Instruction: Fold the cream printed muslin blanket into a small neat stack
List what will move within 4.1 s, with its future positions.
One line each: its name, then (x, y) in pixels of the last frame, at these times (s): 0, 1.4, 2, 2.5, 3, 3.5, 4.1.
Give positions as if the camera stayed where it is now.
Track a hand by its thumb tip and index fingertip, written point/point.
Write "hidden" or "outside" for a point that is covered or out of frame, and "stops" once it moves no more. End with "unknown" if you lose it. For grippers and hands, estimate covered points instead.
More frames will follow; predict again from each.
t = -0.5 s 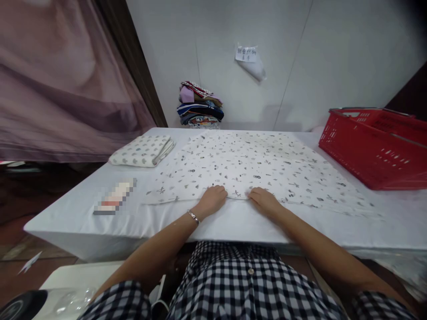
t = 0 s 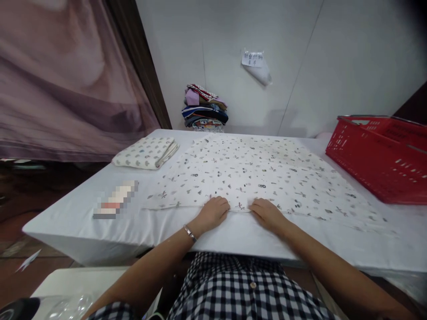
cream printed muslin blanket: (254, 168) (255, 166) (248, 169) (245, 163) (248, 163) (249, 165) (247, 162)
left hand: (227, 211)/(229, 212) (188, 209)/(193, 210) (144, 207)/(152, 204) (219, 207)/(226, 205) (264, 212)/(266, 210) (267, 206)/(270, 207) (272, 213)/(276, 216)
right hand: (252, 211)/(249, 211) (228, 215)/(223, 217) (222, 219)/(215, 218) (227, 217)/(224, 217) (298, 214)/(289, 209) (299, 211)/(290, 206) (308, 217)/(300, 214)

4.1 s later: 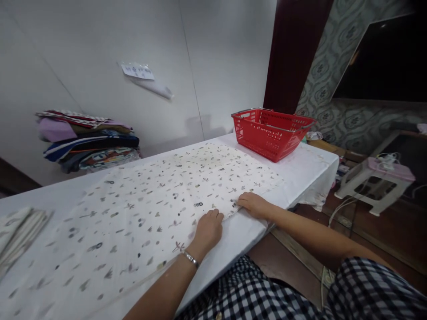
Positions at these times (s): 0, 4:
cream printed muslin blanket: (170, 188) (186, 185)
left hand: (215, 224)/(221, 223) (200, 201)/(201, 191)
right hand: (243, 206)/(238, 207) (223, 140)/(223, 136)

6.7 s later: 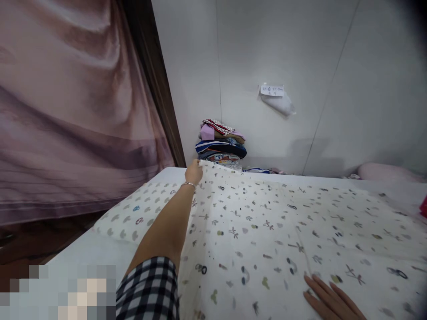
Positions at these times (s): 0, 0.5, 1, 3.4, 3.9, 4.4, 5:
cream printed muslin blanket: (304, 253) (303, 252) (300, 242) (279, 228) (285, 238) (292, 250) (306, 255)
left hand: (200, 167)/(199, 163) (209, 185)/(205, 177) (208, 207)/(202, 199) unknown

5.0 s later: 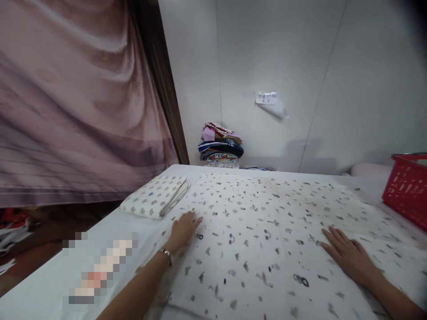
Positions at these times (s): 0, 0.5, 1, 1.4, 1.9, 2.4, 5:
cream printed muslin blanket: (280, 229) (282, 227) (282, 231) (279, 224) (280, 222) (278, 224) (270, 224)
left hand: (199, 219)/(195, 212) (205, 182)/(202, 181) (202, 178)/(199, 179) (202, 175)/(198, 174) (214, 182)/(209, 179) (214, 182)/(208, 178) unknown

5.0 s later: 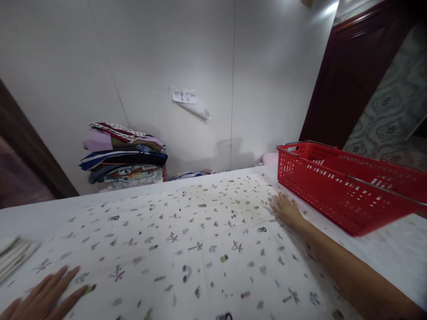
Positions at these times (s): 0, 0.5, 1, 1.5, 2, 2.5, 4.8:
cream printed muslin blanket: (204, 244) (201, 256) (192, 258) (195, 260) (193, 277) (197, 279) (203, 256)
right hand: (271, 204)/(273, 197) (290, 230)/(292, 217) (295, 242)/(295, 228) (258, 250)/(255, 231) outside/(317, 305) outside unknown

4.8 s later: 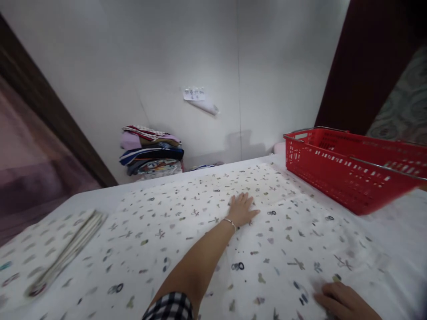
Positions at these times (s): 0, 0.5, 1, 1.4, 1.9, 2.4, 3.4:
cream printed muslin blanket: (219, 227) (221, 234) (214, 236) (211, 241) (200, 255) (202, 252) (206, 249)
left hand: (259, 211)/(253, 200) (227, 265)/(225, 236) outside outside outside outside outside

